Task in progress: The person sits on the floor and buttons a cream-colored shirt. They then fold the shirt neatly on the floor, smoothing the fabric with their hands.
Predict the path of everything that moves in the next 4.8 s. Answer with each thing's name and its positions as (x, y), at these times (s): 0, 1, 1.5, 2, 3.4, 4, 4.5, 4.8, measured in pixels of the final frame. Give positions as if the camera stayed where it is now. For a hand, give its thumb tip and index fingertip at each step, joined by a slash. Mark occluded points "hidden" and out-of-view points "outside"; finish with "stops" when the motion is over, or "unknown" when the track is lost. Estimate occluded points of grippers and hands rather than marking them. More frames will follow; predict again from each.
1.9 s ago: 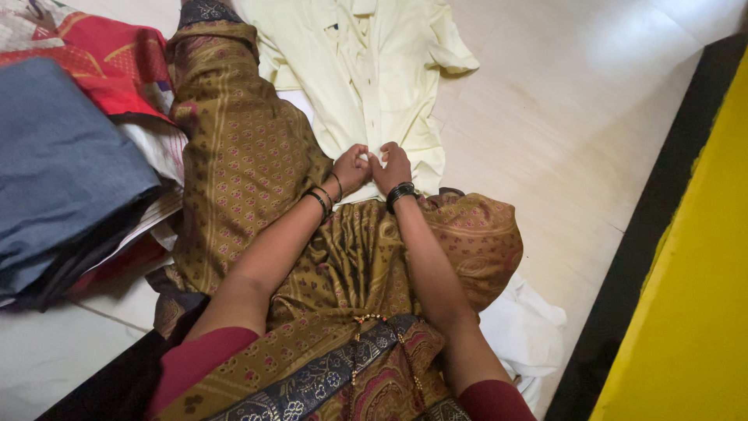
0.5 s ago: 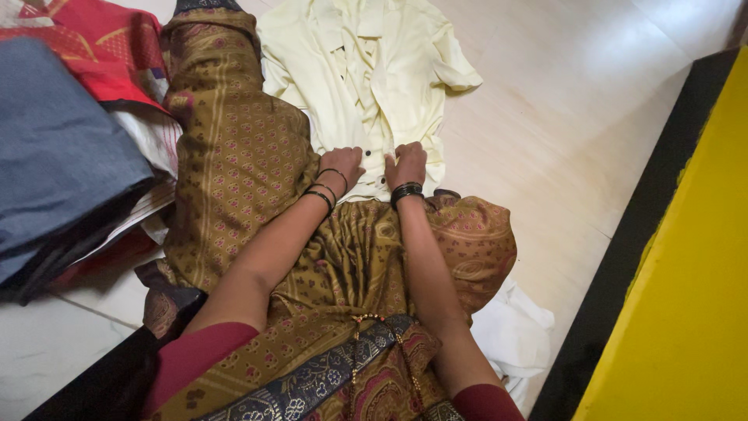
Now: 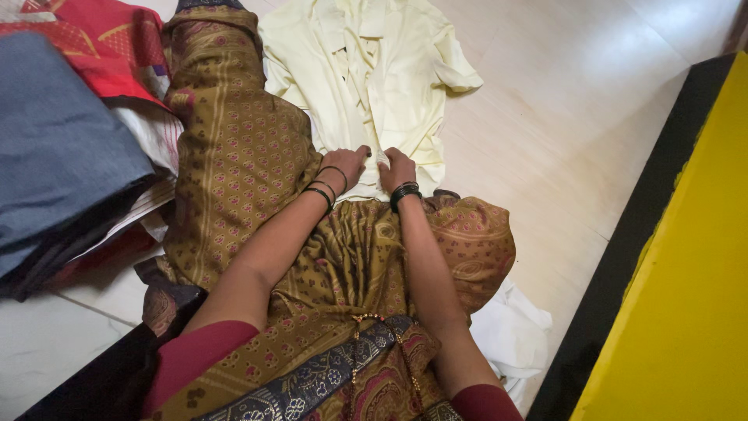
left hand: (361, 166)/(364, 153) (357, 134)/(352, 135) (360, 137)/(357, 136) (366, 149)/(370, 147) (375, 160)/(372, 157) (371, 158)/(370, 155) stops
right hand: (380, 162)/(385, 156) (397, 152)/(395, 154) (398, 151)/(397, 142) (394, 157)/(392, 141) (377, 157)/(381, 161) (377, 156)/(381, 151) (376, 153)/(375, 154) (375, 156)/(375, 158)

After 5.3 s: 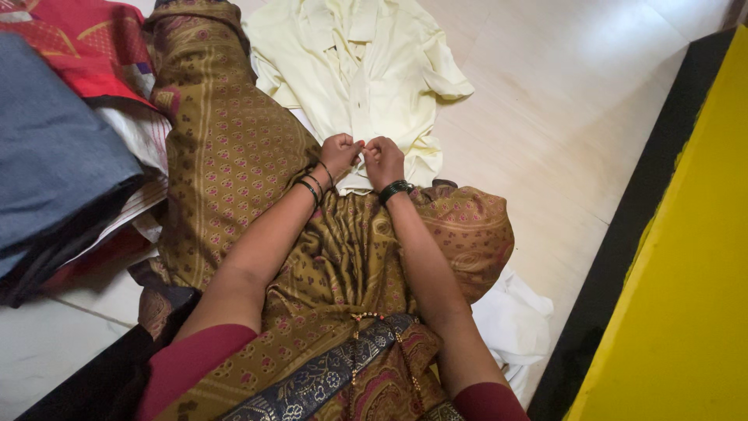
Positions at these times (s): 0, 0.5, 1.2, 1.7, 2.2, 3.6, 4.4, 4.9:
cream short-sleeved shirt: (359, 84) (358, 85) (359, 100) (362, 96) (375, 94) (381, 79) (378, 87) (356, 97)
left hand: (363, 143)/(359, 149) (365, 145)/(358, 142) (366, 173)/(358, 168) (330, 149)/(319, 137) (341, 68)/(347, 36) (398, 87)/(365, 115) (329, 16)/outside (339, 178)/(336, 157)
right hand: (366, 151)/(370, 150) (376, 154)/(372, 148) (378, 163)/(378, 165) (389, 140)/(410, 122) (372, 147)/(385, 119) (382, 137)/(385, 112) (379, 134)/(395, 107) (372, 154)/(387, 129)

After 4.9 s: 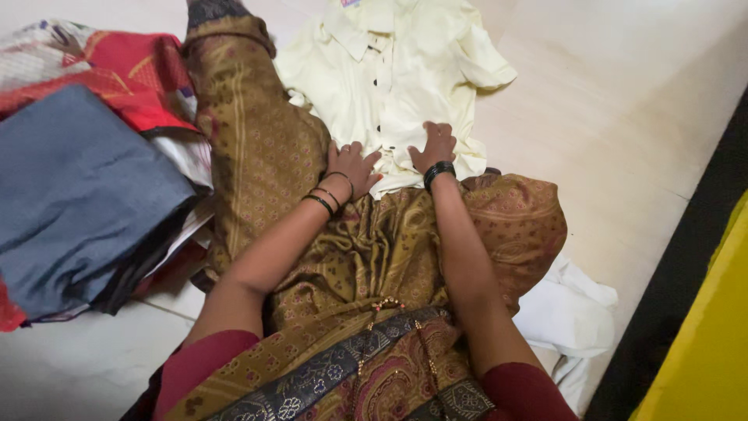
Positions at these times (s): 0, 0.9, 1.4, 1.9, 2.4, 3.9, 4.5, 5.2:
left hand: (378, 176)/(375, 155) (373, 134)/(367, 129) (372, 128)/(368, 130) (364, 130)/(363, 131) (365, 132)/(362, 131) (365, 131)/(366, 131) (363, 127)/(355, 131) (373, 144)/(366, 118)
right hand: (412, 150)/(426, 123) (398, 163)/(389, 152) (379, 133)/(383, 118) (371, 134)/(376, 117) (370, 133)/(374, 133) (376, 133)/(374, 134) (368, 133)/(372, 135) (376, 153)/(383, 139)

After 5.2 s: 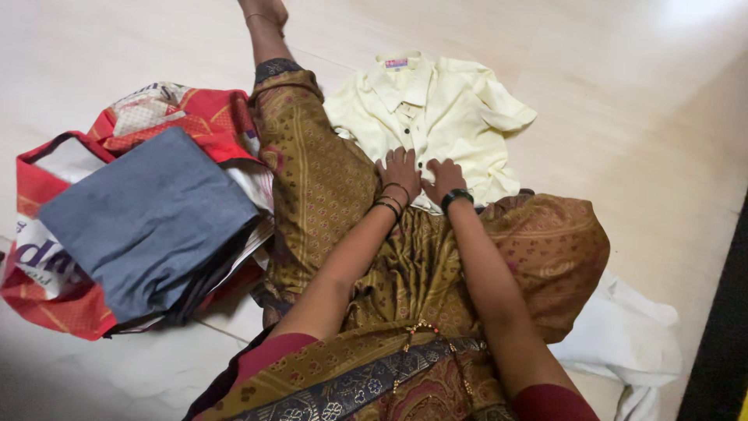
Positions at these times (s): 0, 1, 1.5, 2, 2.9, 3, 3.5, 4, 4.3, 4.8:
cream short-sleeved shirt: (427, 129) (433, 138) (430, 143) (437, 139) (435, 138) (436, 138) (435, 142) (431, 148) (431, 155) (432, 155)
left hand: (420, 174)/(411, 150) (406, 153)/(409, 145) (411, 158)/(406, 158) (415, 165)/(413, 163) (412, 159)/(411, 157) (412, 160)/(412, 158) (412, 157)/(408, 159) (409, 167)/(402, 160) (409, 175)/(400, 162) (408, 181)/(401, 166)
right hand: (423, 181)/(429, 168) (416, 172)/(413, 153) (422, 161)/(422, 155) (421, 165)/(429, 145) (424, 161)/(428, 146) (421, 163)/(428, 148) (416, 165)/(421, 154) (414, 173)/(416, 172) (412, 178)/(415, 178) (410, 185)/(416, 179)

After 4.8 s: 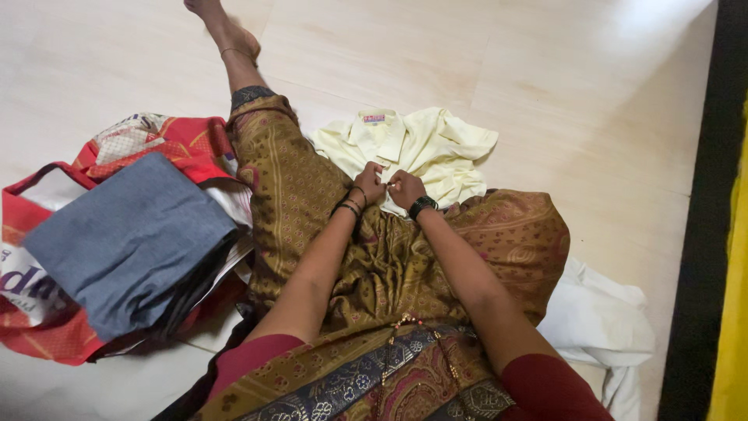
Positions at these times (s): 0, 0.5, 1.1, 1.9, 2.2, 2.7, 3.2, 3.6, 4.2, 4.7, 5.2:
cream short-sleeved shirt: (407, 158) (409, 157) (423, 144) (450, 129) (455, 132) (444, 130) (442, 128) (444, 128) (431, 159) (429, 153) (429, 146)
left hand: (387, 185)/(379, 171) (388, 183)/(382, 171) (392, 183)/(388, 169) (392, 143)/(401, 116) (391, 138)/(393, 123) (389, 122)/(387, 119) (394, 124)/(393, 122) (392, 132)/(386, 129) (399, 161)/(394, 151) (393, 162)/(388, 156) (386, 151)/(379, 148)
right hand: (389, 187)/(394, 182) (392, 182)/(397, 181) (413, 160)/(413, 161) (422, 132)/(411, 127) (423, 131)/(415, 126) (406, 134)/(402, 130) (403, 133)/(403, 125) (400, 135)/(400, 127) (398, 157)/(397, 147) (393, 160)/(391, 151) (394, 154)/(390, 147)

